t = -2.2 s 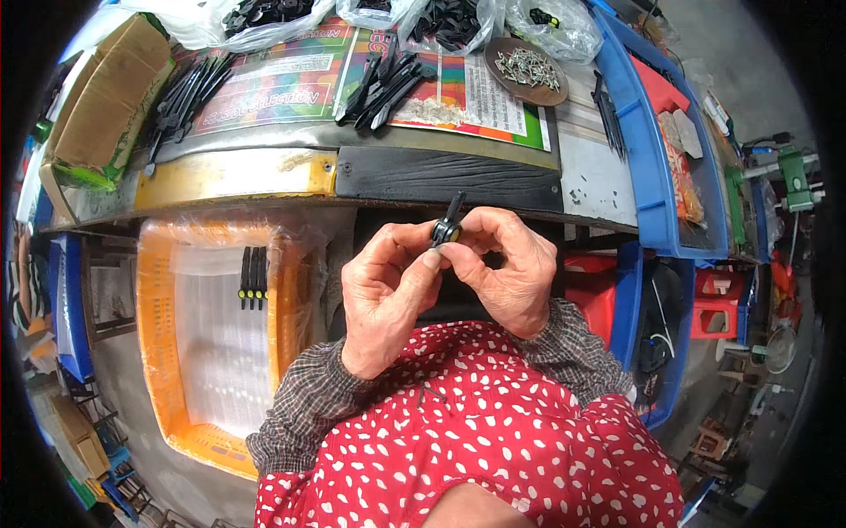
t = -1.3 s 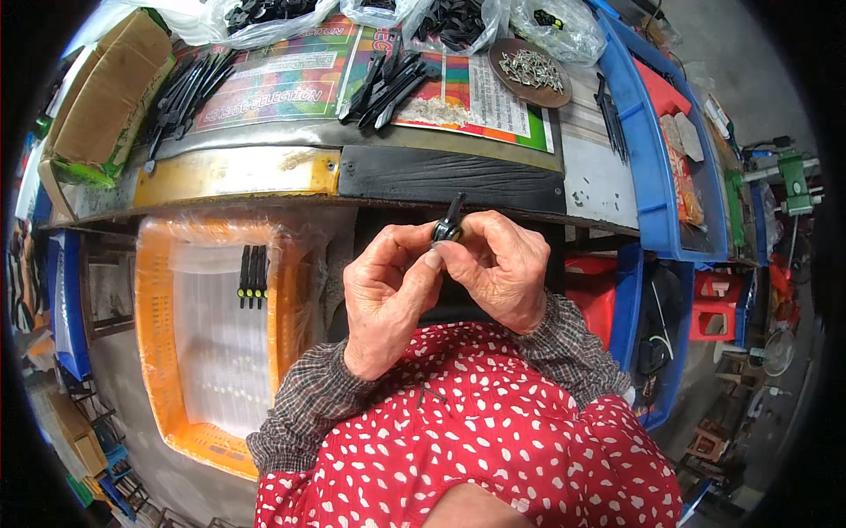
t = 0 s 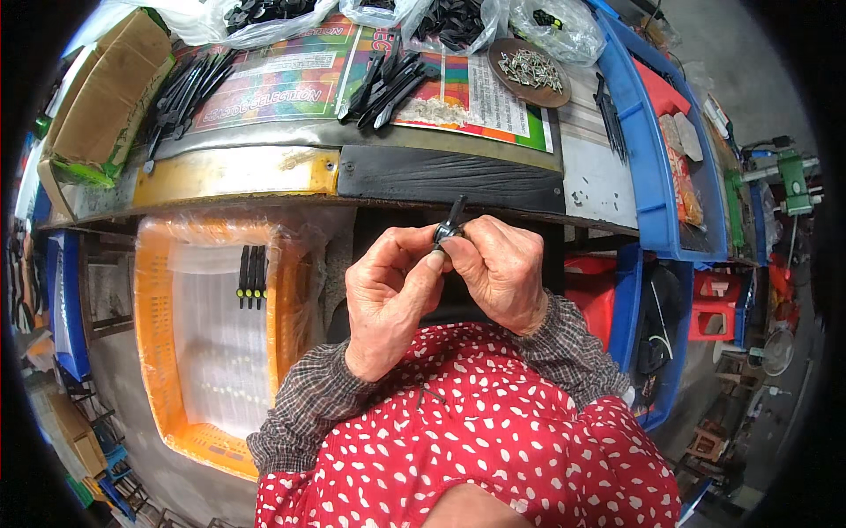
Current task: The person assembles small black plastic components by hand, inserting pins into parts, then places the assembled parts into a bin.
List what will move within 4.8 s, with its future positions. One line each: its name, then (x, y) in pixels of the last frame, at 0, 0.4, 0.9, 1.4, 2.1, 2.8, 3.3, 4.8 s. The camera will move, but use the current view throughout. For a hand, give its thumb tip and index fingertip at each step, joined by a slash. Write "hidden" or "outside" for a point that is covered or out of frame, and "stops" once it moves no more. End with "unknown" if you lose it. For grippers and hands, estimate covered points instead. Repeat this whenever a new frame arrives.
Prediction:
right hand: (440, 243)/(468, 246) (442, 243)/(468, 228) (438, 245)/(468, 238) (440, 246)/(462, 241) (457, 234)/(459, 227) (446, 248)/(465, 223) (440, 241)/(465, 234) (453, 237)/(477, 177)

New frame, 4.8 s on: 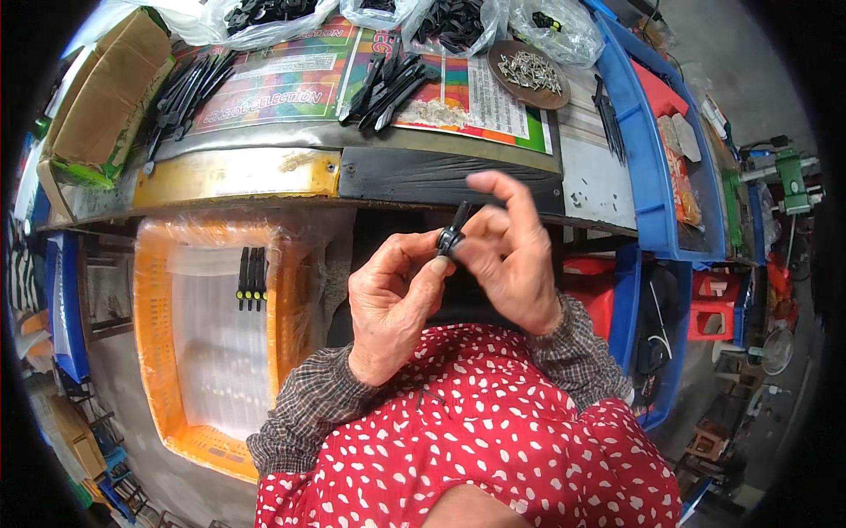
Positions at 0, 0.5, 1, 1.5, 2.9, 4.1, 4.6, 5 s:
black plastic assembly with yellow-green pivot cap: (452, 234) (452, 238) (453, 239) (450, 233) (446, 225) (440, 227) stops
right hand: (453, 239)/(476, 178) (450, 240)/(483, 169) (444, 247)/(479, 173) (441, 253)/(469, 230) (434, 242)/(460, 240) (426, 246)/(451, 239) (423, 247)/(453, 247) (430, 240)/(451, 250)

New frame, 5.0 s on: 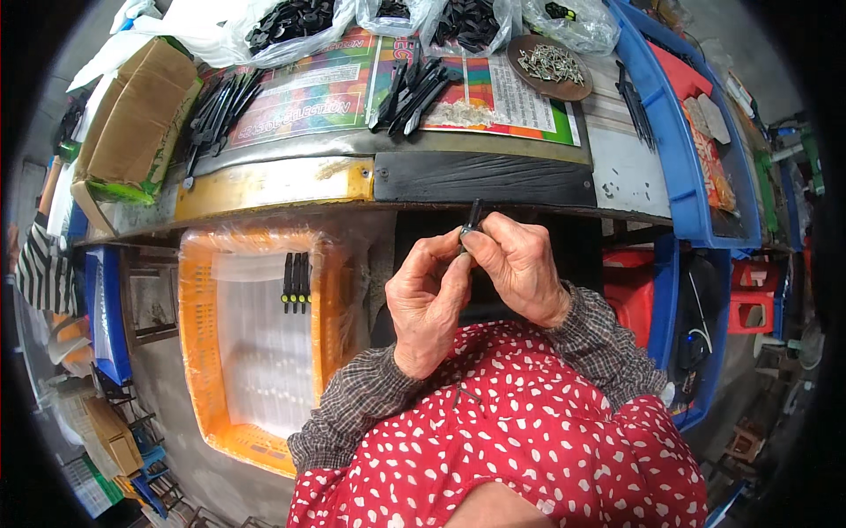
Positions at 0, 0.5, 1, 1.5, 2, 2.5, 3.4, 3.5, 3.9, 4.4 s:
black plastic assembly with yellow-green pivot cap: (472, 224) (465, 230) (476, 221) (456, 227) (399, 228) (380, 289) (290, 273) (291, 272) (287, 270) (282, 277)
left hand: (465, 260)/(465, 235) (458, 260)/(458, 236) (466, 258)/(465, 235) (439, 256)/(434, 234) (401, 266)/(365, 225) (372, 312)/(370, 287) (287, 286)/(281, 284) (287, 286)/(281, 282) (284, 284)/(276, 277) outside
right hand: (463, 237)/(485, 246) (455, 247)/(479, 241) (466, 236)/(482, 240) (444, 262)/(452, 248) (430, 281)/(432, 281) (411, 302)/(413, 291) (416, 288)/(404, 260) (417, 287)/(405, 260) (415, 287)/(406, 261) (411, 294)/(412, 268)

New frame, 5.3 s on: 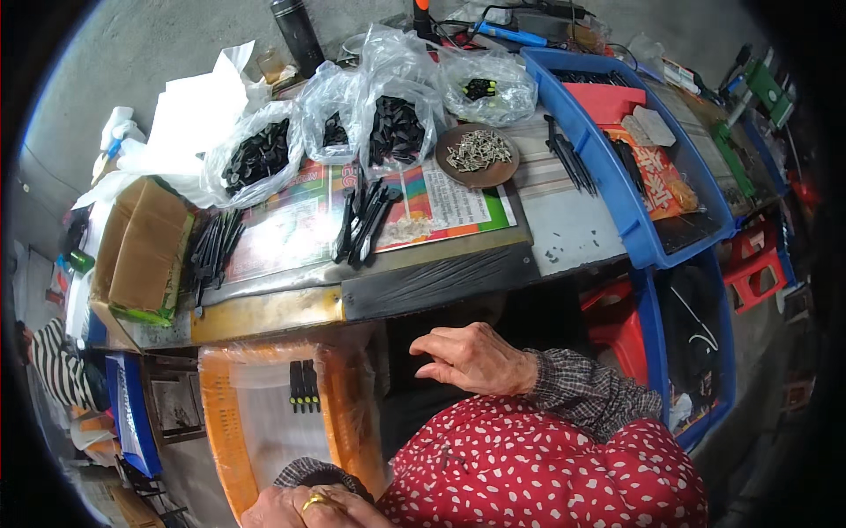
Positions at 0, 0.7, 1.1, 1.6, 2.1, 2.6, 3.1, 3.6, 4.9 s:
long black plastic strip with round end: hidden hidden (546, 119) (549, 125) (536, 158) (520, 178) (524, 179) (522, 182) (517, 208)
short black plastic piece: hidden hidden hidden hidden hidden hidden hidden (326, 136) (325, 178)
left hand: outside outside (356, 515)/(378, 481) (345, 306)/(342, 307) (350, 214)/(343, 208) (374, 177)/(353, 178) (353, 177)/(343, 179) (330, 143)/(323, 138) (353, 180)/(354, 169)
right hand: (425, 374)/(425, 348) (558, 189)/(563, 180) (554, 132)/(557, 139) (558, 129)/(563, 135) (539, 174)/(552, 179) (522, 196)/(531, 199) (524, 199)/(534, 202) (523, 202)/(532, 202) (514, 224)/(515, 213)

